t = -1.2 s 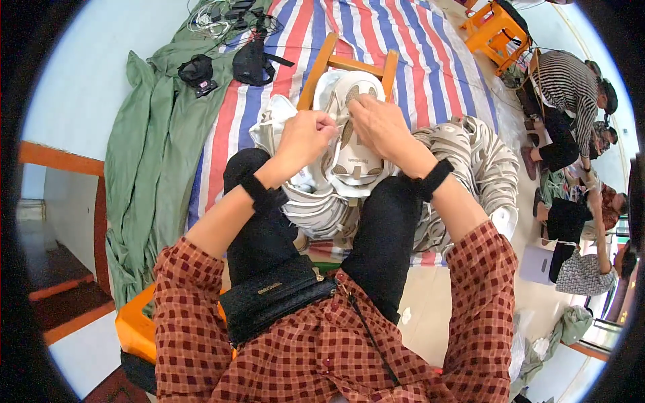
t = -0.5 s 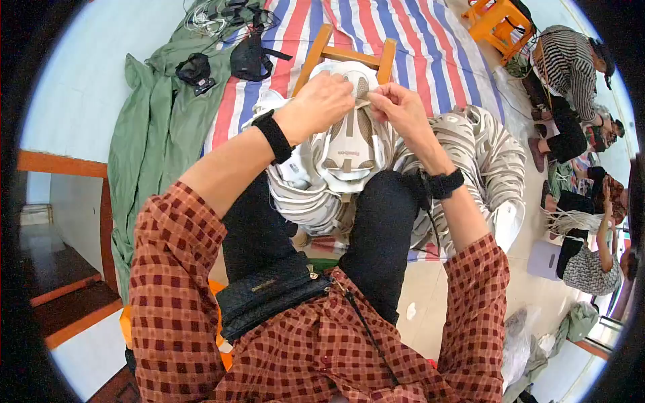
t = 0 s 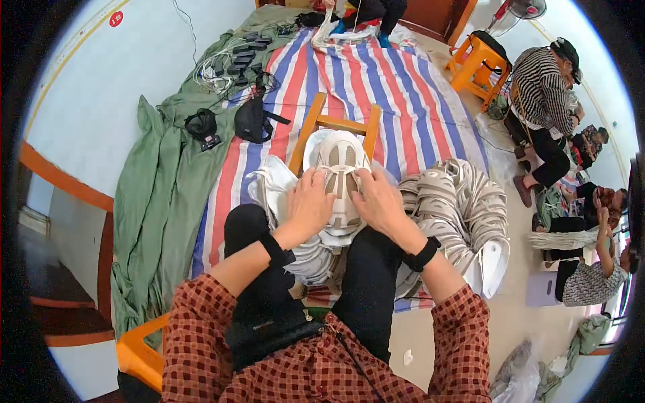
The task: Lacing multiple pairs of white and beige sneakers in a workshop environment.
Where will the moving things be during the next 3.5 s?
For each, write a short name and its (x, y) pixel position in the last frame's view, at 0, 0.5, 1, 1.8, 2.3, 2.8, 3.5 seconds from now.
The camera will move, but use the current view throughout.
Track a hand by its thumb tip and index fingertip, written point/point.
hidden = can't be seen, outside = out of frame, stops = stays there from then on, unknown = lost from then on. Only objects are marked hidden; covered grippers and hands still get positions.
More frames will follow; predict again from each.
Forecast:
left hand: (328, 192)/(322, 171) (325, 182)/(326, 169) (325, 178)/(328, 169) (316, 176)/(316, 163) (348, 202)/(350, 191) (352, 194)/(347, 187) (348, 233)/(346, 228)
right hand: (358, 192)/(359, 176) (363, 205)/(348, 180) (348, 212)/(342, 187) (328, 217)/(334, 219) (359, 188)/(361, 169) (370, 188)/(360, 173) (372, 219)/(359, 208)

